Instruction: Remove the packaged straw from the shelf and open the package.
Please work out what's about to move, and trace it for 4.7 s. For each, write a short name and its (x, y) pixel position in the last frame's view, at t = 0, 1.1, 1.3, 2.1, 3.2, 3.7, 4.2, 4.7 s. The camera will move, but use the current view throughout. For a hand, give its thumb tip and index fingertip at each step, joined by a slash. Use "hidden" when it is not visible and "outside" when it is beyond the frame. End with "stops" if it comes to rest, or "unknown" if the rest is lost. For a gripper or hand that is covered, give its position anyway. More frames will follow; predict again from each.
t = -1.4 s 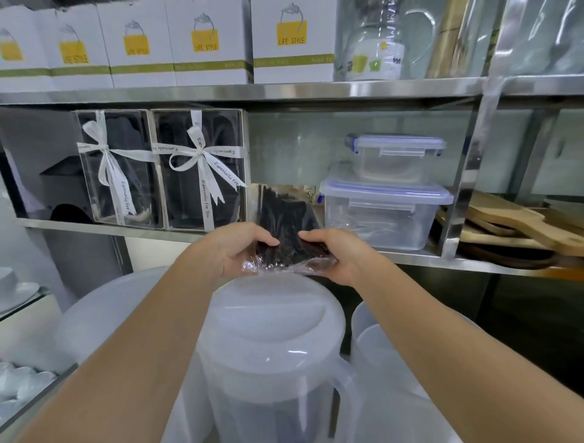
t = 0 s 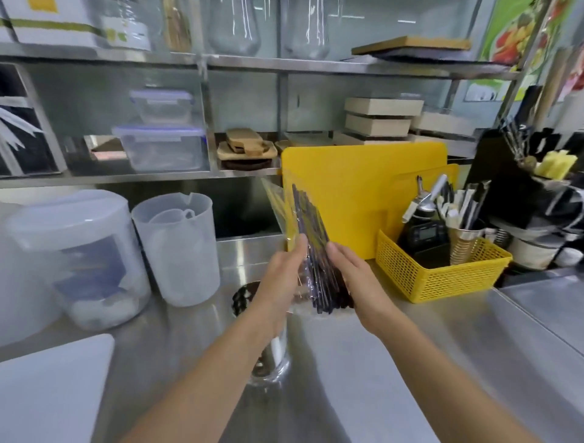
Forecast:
clear plastic bag: (308, 251) (364, 365) (368, 362) (379, 413) (357, 405) (346, 393) (353, 347) (382, 295)
bundle of black straws: (318, 256) (381, 357) (381, 357) (376, 358) (391, 386) (385, 381) (386, 366) (380, 334)
left hand: (313, 235)/(317, 248) (332, 365)/(334, 330) (334, 357)/(332, 335) (410, 397)/(394, 390) (360, 382)/(355, 352) (333, 327)/(308, 313) (335, 284)/(338, 287) (357, 242)/(363, 248)
right hand: (321, 244)/(315, 242) (395, 329)/(395, 329) (398, 355)/(395, 351) (423, 433)/(398, 366) (418, 329)/(425, 323) (413, 342)/(418, 343) (412, 321)/(411, 307) (429, 278)/(422, 278)

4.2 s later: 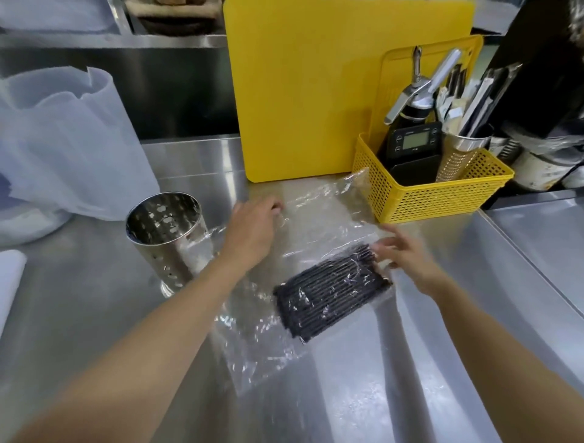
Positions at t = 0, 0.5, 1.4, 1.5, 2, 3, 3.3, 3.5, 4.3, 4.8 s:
clear plastic bag: (294, 274) (325, 219) (338, 130) (341, 103) (323, 62) (345, 109) (341, 104) (334, 111) (278, 88) (253, 88)
bundle of black straws: (331, 292) (320, 264) (330, 205) (331, 187) (321, 166) (366, 189) (355, 183) (346, 185) (291, 182) (269, 178)
left hand: (274, 203)/(281, 207) (294, 145)/(305, 155) (145, 199)/(139, 171) (167, 206)/(167, 182) (233, 161)/(252, 161) (209, 185)/(204, 188) (219, 7)/outside outside outside outside
right hand: (369, 248)/(373, 231) (391, 200)/(385, 199) (426, 145)/(432, 150) (438, 129)/(443, 133) (458, 87)/(441, 86) (468, 79)/(465, 80) (461, 67)/(465, 68) (444, 68)/(449, 63) (390, 144)/(377, 138) (357, 176)/(348, 161)

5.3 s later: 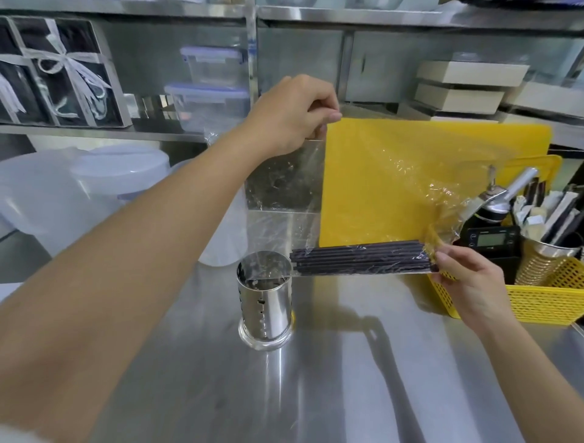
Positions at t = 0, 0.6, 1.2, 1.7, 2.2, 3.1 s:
clear plastic bag: (351, 196) (332, 179) (322, 164) (306, 155) (307, 153) (282, 158)
bundle of black straws: (361, 258) (356, 239) (350, 221) (320, 230) (311, 235) (279, 258)
left hand: (341, 115)/(336, 124) (277, 123)/(279, 128) (246, 125)/(249, 130) (224, 132)/(229, 137) (221, 136)/(223, 143) (200, 139)/(200, 147)
right hand: (444, 261)/(433, 251) (429, 214)/(424, 208) (413, 172)/(414, 170) (391, 155)/(397, 155) (390, 145)/(394, 143) (373, 106)/(384, 100)

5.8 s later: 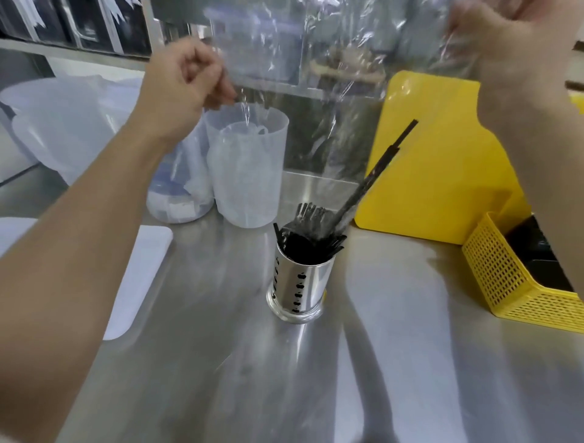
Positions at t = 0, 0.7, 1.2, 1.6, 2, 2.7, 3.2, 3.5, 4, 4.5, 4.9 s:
clear plastic bag: (324, 100) (325, 104) (317, 88) (317, 97) (311, 108) (324, 104) (343, 76) (346, 86) (342, 79) (348, 86) (346, 88)
left hand: (214, 65)/(221, 68) (219, 84)/(228, 85) (243, 99)/(232, 90) (248, 104)/(237, 94) (236, 111)/(226, 101) (246, 87)/(240, 74) (248, 60)/(246, 39) (257, 88)/(253, 69) (297, 110)/(271, 61) (304, 107)/(298, 94) (306, 106)/(301, 96)
right hand: (453, 10)/(470, 9) outside/(453, 5) (371, 151)/(379, 145) (342, 190)/(355, 200) (340, 198)/(350, 190) (342, 181)/(349, 152) (359, 139)/(369, 130) (349, 173)/(350, 160) (349, 153)/(345, 142) (329, 155)/(330, 153) (336, 147)/(335, 140)

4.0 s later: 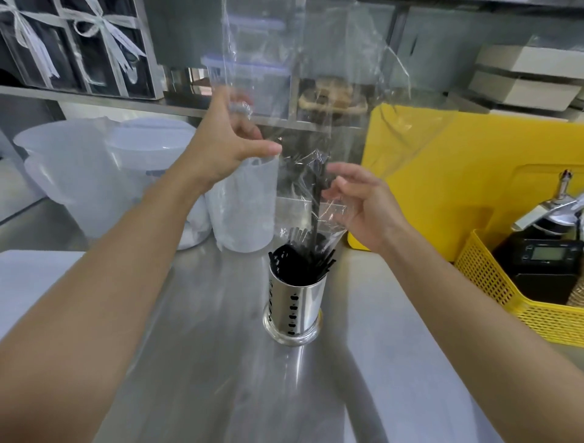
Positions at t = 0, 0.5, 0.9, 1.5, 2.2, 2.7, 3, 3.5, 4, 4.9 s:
clear plastic bag: (319, 119) (325, 124) (322, 126) (358, 126) (365, 126) (367, 119) (370, 124) (368, 126) (369, 126) (370, 133)
left hand: (281, 147)/(257, 107) (287, 143)/(281, 133) (290, 142)/(283, 135) (298, 147)/(274, 112) (254, 224)/(280, 208) (293, 228)/(306, 224) (301, 225)/(317, 203) (285, 243)/(299, 245) (310, 244)/(315, 235) (304, 221)/(308, 217)
right hand: (331, 181)/(326, 171) (312, 184)/(314, 181) (319, 176)/(317, 170) (351, 176)/(347, 170) (363, 173)/(375, 168) (359, 166)/(371, 161) (361, 166)/(374, 161) (364, 166)/(376, 163) (357, 166)/(371, 159) (357, 182)/(365, 164)

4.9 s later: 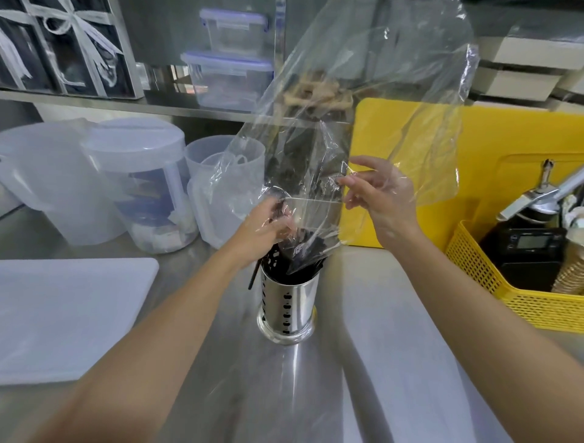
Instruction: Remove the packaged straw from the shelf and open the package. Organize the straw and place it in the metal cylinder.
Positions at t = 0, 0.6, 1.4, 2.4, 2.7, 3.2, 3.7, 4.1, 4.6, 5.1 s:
clear plastic bag: (351, 128) (369, 125) (435, 116) (460, 407) (457, 411) (453, 359) stops
bundle of black straws: (293, 266) (293, 266) (293, 266) (293, 266) (293, 266) (293, 266) (293, 266) (293, 256) (310, 224) (309, 184)
left hand: (291, 219)/(295, 215) (288, 182)/(293, 178) (220, 169)/(226, 159) (417, 365)/(394, 339) (398, 347)/(384, 333) (285, 220)/(292, 220) (285, 242)/(284, 221) (296, 238)/(300, 223) (312, 197)/(313, 175) (334, 185)/(325, 187)
right hand: (342, 178)/(350, 159) (352, 177)/(359, 160) (417, 145)/(425, 135) (499, 371)/(522, 370) (524, 335)/(555, 339) (341, 258)/(350, 251) (296, 246)/(313, 242) (304, 238)/(314, 246) (316, 168)/(323, 175) (330, 114)/(334, 124)

